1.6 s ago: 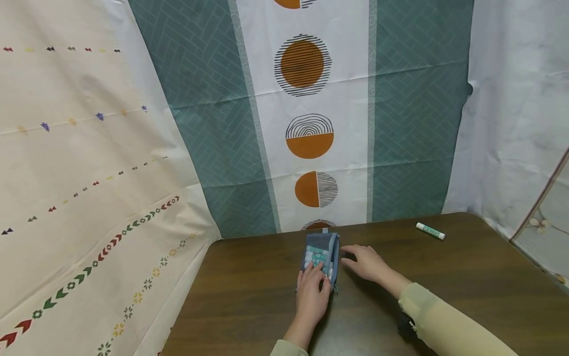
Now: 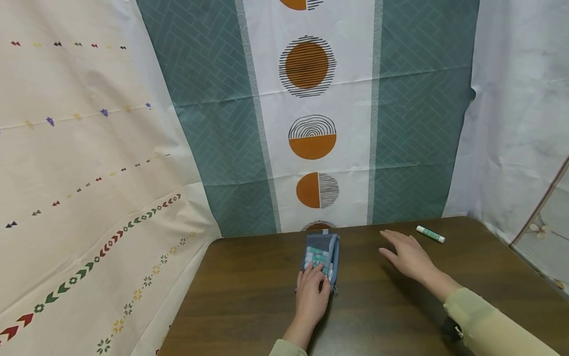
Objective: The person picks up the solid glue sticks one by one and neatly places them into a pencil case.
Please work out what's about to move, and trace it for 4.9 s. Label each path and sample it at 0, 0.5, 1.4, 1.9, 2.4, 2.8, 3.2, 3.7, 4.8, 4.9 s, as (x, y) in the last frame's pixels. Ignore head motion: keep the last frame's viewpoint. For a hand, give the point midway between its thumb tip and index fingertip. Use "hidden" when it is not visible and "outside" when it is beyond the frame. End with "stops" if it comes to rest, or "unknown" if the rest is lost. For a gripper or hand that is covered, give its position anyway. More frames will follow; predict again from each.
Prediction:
right hand: (378, 243) (393, 239) (415, 237) (427, 235) (435, 236) (438, 239) (439, 240) stops

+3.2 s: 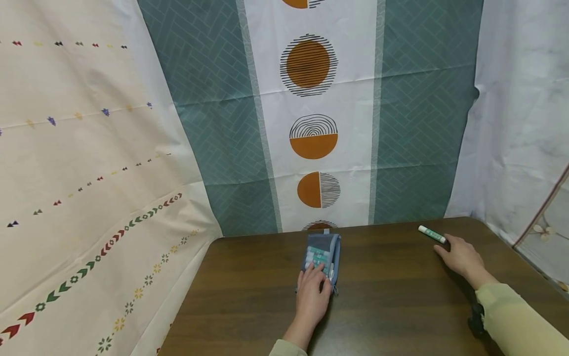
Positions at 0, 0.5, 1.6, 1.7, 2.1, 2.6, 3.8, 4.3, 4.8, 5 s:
white and green glue stick: (432, 234) (431, 235) (431, 236) (431, 236) (431, 235) (431, 236) (411, 236) (391, 238) (373, 244) (364, 245)
right hand: (441, 240) (443, 241) (444, 244) (444, 244) (444, 244) (444, 244) (421, 243) (400, 245) (382, 251) (373, 252)

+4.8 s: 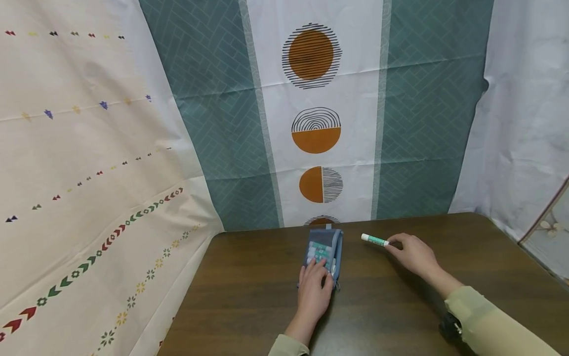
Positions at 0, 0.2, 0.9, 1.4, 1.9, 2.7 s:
white and green glue stick: (375, 240) (366, 242) (351, 242) (342, 241) (333, 241) (326, 242)
right hand: (385, 247) (376, 249) (359, 248) (350, 246) (342, 245) (334, 246)

